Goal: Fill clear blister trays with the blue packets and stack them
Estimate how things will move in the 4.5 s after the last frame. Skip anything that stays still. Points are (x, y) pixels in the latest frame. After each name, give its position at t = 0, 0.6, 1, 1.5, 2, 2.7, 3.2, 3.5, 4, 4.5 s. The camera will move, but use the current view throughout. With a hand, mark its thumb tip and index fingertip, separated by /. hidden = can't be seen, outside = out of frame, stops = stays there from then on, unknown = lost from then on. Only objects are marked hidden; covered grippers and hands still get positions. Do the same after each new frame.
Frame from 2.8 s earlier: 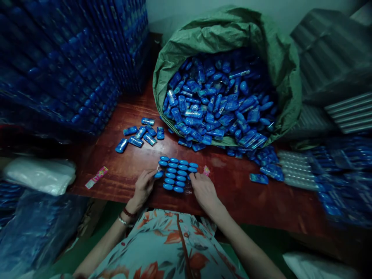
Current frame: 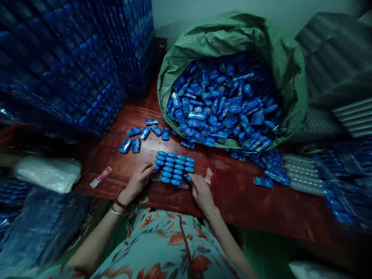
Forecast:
blue packet: (188, 177) (186, 164) stops
blue packet: (136, 146) (136, 146) (136, 142) (135, 170) (154, 176) (154, 173) (155, 173) stops
blue packet: (188, 144) (188, 144) (186, 145) (202, 176) (187, 179) (184, 173) stops
blue packet: (126, 146) (126, 146) (126, 146) (126, 146) (126, 146) (126, 146) (126, 146) (126, 146) (125, 145) (140, 181)
blue packet: (166, 134) (166, 134) (166, 134) (166, 134) (166, 134) (166, 134) (166, 134) (166, 134) (161, 139) (198, 171)
left hand: (150, 171)/(158, 166) (154, 176)/(161, 170) (140, 143)/(136, 138) (136, 172)/(134, 169) (150, 177)/(154, 173) (149, 180)/(155, 178) (152, 174)/(155, 176) (150, 172)/(147, 172) (128, 148)/(122, 145) (135, 185)/(134, 181)
right hand: (193, 182)/(186, 174) (191, 177)/(182, 170) (190, 152)/(188, 145) (204, 179)/(203, 172) (193, 182)/(186, 176) (190, 182)/(182, 180) (187, 183)/(178, 176) (190, 172)/(182, 163) (162, 139)/(159, 138) (202, 169)/(203, 162)

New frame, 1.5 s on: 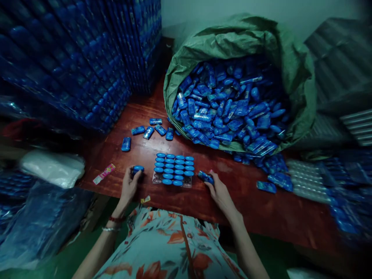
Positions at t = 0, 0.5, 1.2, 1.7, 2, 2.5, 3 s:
blue packet: (138, 169) (157, 175) (157, 173) (158, 172) stops
blue packet: (205, 177) (190, 180) (187, 174) stops
blue packet: (126, 144) (126, 144) (126, 144) (126, 144) (126, 144) (128, 143) (142, 180)
blue packet: (170, 134) (170, 134) (170, 134) (170, 134) (170, 134) (165, 139) (204, 173)
left hand: (139, 170)/(137, 168) (153, 176)/(157, 172) (152, 179)/(158, 178) (155, 173)/(158, 176) (154, 171)/(150, 171) (131, 147)/(126, 144) (138, 183)/(137, 179)
right hand: (207, 181)/(206, 174) (196, 184)/(189, 177) (193, 183)/(184, 181) (190, 184)/(181, 176) (193, 173)/(185, 164) (166, 139)/(162, 137) (206, 171)/(207, 164)

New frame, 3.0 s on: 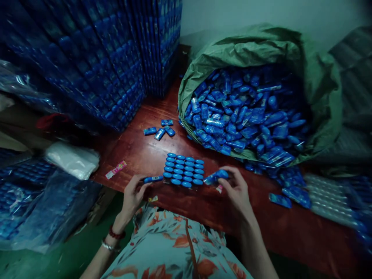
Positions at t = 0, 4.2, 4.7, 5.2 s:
clear blister tray with blue packets: (184, 171) outside outside outside
left hand: (148, 181)/(147, 177) outside outside (169, 123)/(167, 116)

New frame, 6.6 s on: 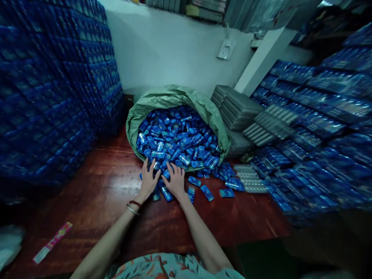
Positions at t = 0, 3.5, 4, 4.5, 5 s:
heap of loose blue packets: (164, 182) (166, 190) (171, 189) (168, 191) (165, 198)
right hand: (163, 175)/(167, 163) (209, 170)/(208, 169) (200, 167)/(201, 163) (191, 171)/(194, 165) (182, 180)/(184, 173)

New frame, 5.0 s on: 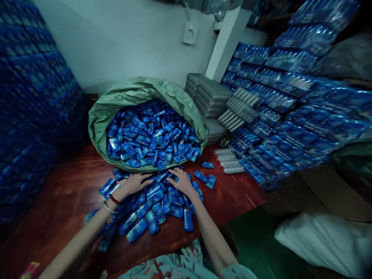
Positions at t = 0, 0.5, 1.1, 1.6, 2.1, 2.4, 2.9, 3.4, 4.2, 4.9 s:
heap of loose blue packets: (148, 203) (146, 201) (143, 190) (69, 235) stops
stack of empty clear blister trays: (229, 160) (229, 160) (229, 160) (225, 161) (189, 171) (113, 187) (23, 264) outside outside outside
empty clear blister tray: hidden hidden hidden hidden hidden hidden hidden hidden (15, 219) (36, 208)
left hand: (153, 181)/(154, 174) (120, 251)/(99, 226) (114, 216)/(99, 202) (105, 216)/(93, 205) (101, 198)/(98, 192) (106, 212)/(89, 197) (44, 260)/(60, 238) (32, 273)/(41, 253) outside (29, 275)/(35, 261)
right hand: (166, 179)/(167, 170) (182, 226)/(188, 201) (203, 178)/(204, 170) (223, 168)/(225, 165) (202, 180)/(201, 177) (126, 196)/(126, 193) (46, 273)/(38, 269) outside (47, 220)/(48, 222) outside

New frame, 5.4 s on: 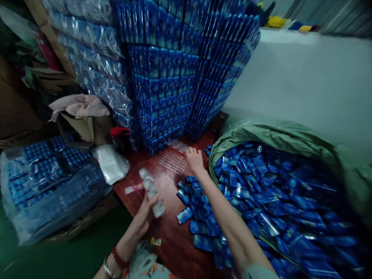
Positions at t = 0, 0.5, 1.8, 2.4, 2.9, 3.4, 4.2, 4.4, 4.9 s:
stack of empty clear blister trays: (152, 192) (148, 187) (138, 197) (145, 190) (145, 191) (147, 191) (141, 195) (140, 192) (149, 195)
left hand: (158, 195)/(156, 189) (158, 191)/(151, 181) (146, 197)/(144, 191) (156, 195)/(144, 182) (155, 195)/(148, 183) (157, 199)/(146, 182) (147, 195)/(144, 187) (149, 193)/(145, 186) (159, 201)/(152, 186)
right hand: (189, 154)/(186, 154) (156, 203)/(158, 204) (150, 196)/(150, 196) (155, 209)/(155, 211) (160, 207)/(159, 209) (161, 211)/(158, 214) (169, 169)/(167, 166) (154, 203)/(153, 195) (157, 217)/(160, 220)

